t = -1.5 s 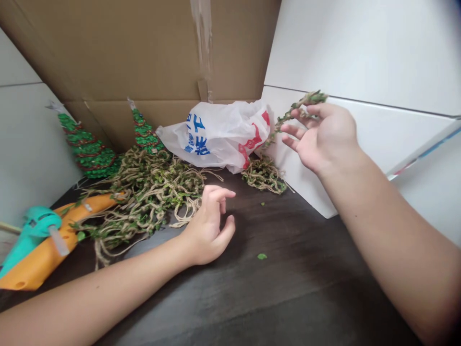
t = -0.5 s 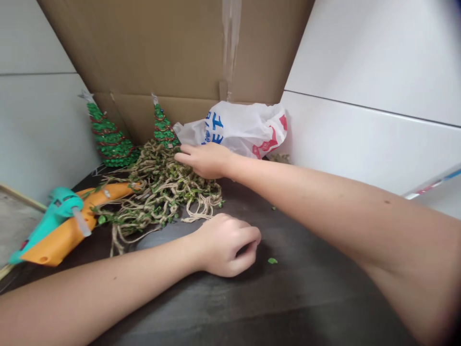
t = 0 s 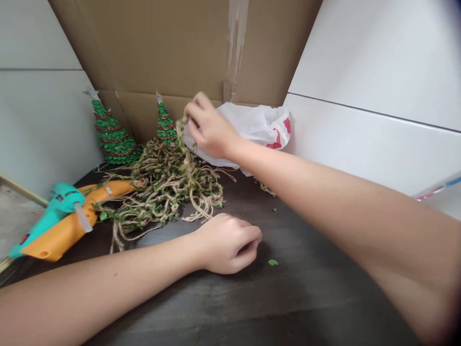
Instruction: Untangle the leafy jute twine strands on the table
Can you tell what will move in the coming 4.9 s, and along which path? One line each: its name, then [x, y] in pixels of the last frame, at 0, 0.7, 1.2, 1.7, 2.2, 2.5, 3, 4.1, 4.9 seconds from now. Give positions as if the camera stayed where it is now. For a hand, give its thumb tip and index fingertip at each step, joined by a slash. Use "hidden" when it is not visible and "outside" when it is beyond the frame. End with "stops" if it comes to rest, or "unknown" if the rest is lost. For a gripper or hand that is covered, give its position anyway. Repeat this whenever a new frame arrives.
leafy jute twine strand: [185, 152] [239, 205] [249, 208] [248, 208] [247, 209] [250, 205] [250, 207] [258, 209] [246, 197]
left hand: [253, 247]/[254, 249] [254, 248]/[255, 254] [248, 221]/[252, 211] [240, 212]/[241, 214] [247, 220]/[256, 207] [236, 210]/[250, 204] [239, 208]/[249, 213] [255, 235]/[251, 238] [252, 200]/[250, 189]
right hand: [191, 119]/[187, 123] [251, 214]/[241, 208] [253, 222]/[249, 225] [253, 214]/[249, 211] [254, 218]/[252, 219] [257, 211]/[249, 207] [256, 207]/[254, 210] [250, 188]/[256, 200] [247, 200]/[243, 200]

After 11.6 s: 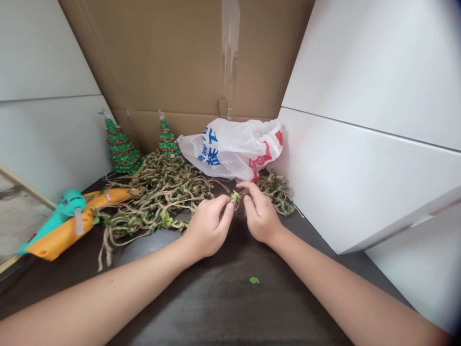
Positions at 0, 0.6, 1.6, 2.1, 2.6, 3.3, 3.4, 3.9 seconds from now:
left hand: [235, 205]/[234, 213] [232, 204]/[234, 199] [230, 204]/[230, 209] [238, 207]/[236, 215] [237, 206]/[233, 220] [233, 207]/[232, 213] [232, 206]/[228, 215] [232, 209]/[230, 217]
right hand: [243, 198]/[235, 189] [235, 203]/[232, 202] [237, 200]/[236, 210] [240, 201]/[239, 209] [238, 205]/[233, 209] [236, 207]/[236, 213] [237, 207]/[238, 214] [237, 205]/[231, 199]

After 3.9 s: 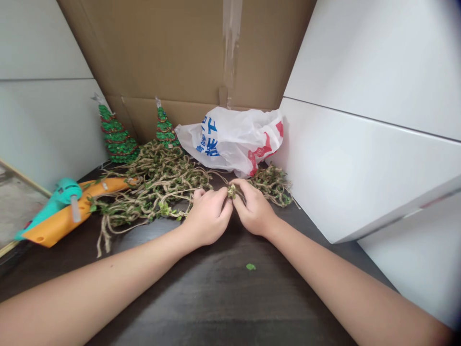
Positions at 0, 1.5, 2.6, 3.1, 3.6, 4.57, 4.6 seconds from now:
left hand: [230, 200]/[227, 207] [232, 195]/[227, 207] [232, 198]/[230, 203] [232, 195]/[228, 205] [237, 204]/[231, 214] [233, 195]/[237, 193] [232, 194]/[236, 196]
right hand: [234, 196]/[230, 190] [233, 198]/[235, 206] [242, 190]/[232, 184] [235, 191]/[234, 198] [239, 185]/[242, 197] [234, 193]/[225, 188] [234, 193]/[225, 188]

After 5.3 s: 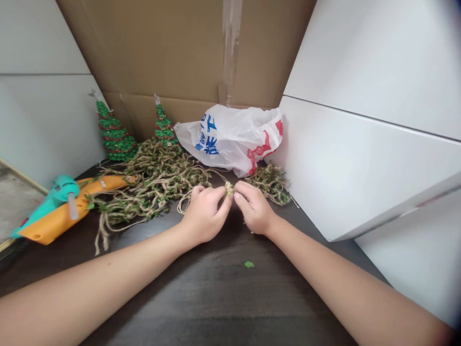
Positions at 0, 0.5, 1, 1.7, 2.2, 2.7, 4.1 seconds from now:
left hand: [233, 196]/[225, 208] [229, 192]/[225, 201] [231, 193]/[228, 198] [232, 194]/[237, 192] [235, 195]/[231, 207] [236, 200]/[225, 210] [237, 199]/[237, 204]
right hand: [235, 194]/[241, 204] [246, 181]/[243, 189] [239, 185]/[238, 187] [229, 195]/[229, 197] [230, 198]/[228, 203] [238, 196]/[241, 205] [241, 184]/[240, 187]

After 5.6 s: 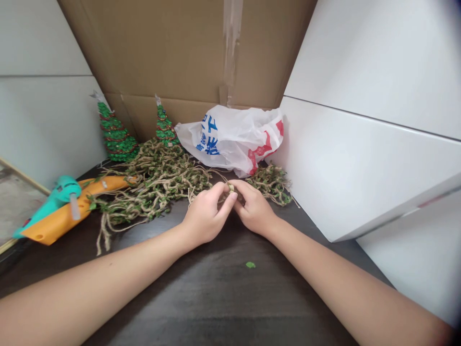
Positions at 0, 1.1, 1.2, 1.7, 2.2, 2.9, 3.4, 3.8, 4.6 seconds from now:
leafy jute twine strand: [230, 189] [236, 191] [238, 186] [236, 186] [233, 188] [233, 189] [235, 186] [235, 181] [231, 184]
left hand: [234, 195]/[230, 199] [234, 198]/[230, 203] [232, 194]/[230, 197] [231, 193]/[232, 189] [237, 198]/[236, 206] [234, 197]/[230, 209] [236, 197]/[240, 199] [232, 195]/[240, 185] [233, 195]/[234, 197]
right hand: [230, 197]/[223, 187] [243, 186]/[244, 197] [247, 183]/[244, 192] [239, 187]/[239, 195] [235, 193]/[235, 200] [235, 196]/[227, 190] [235, 194]/[223, 182] [234, 191]/[231, 187] [232, 193]/[231, 198]

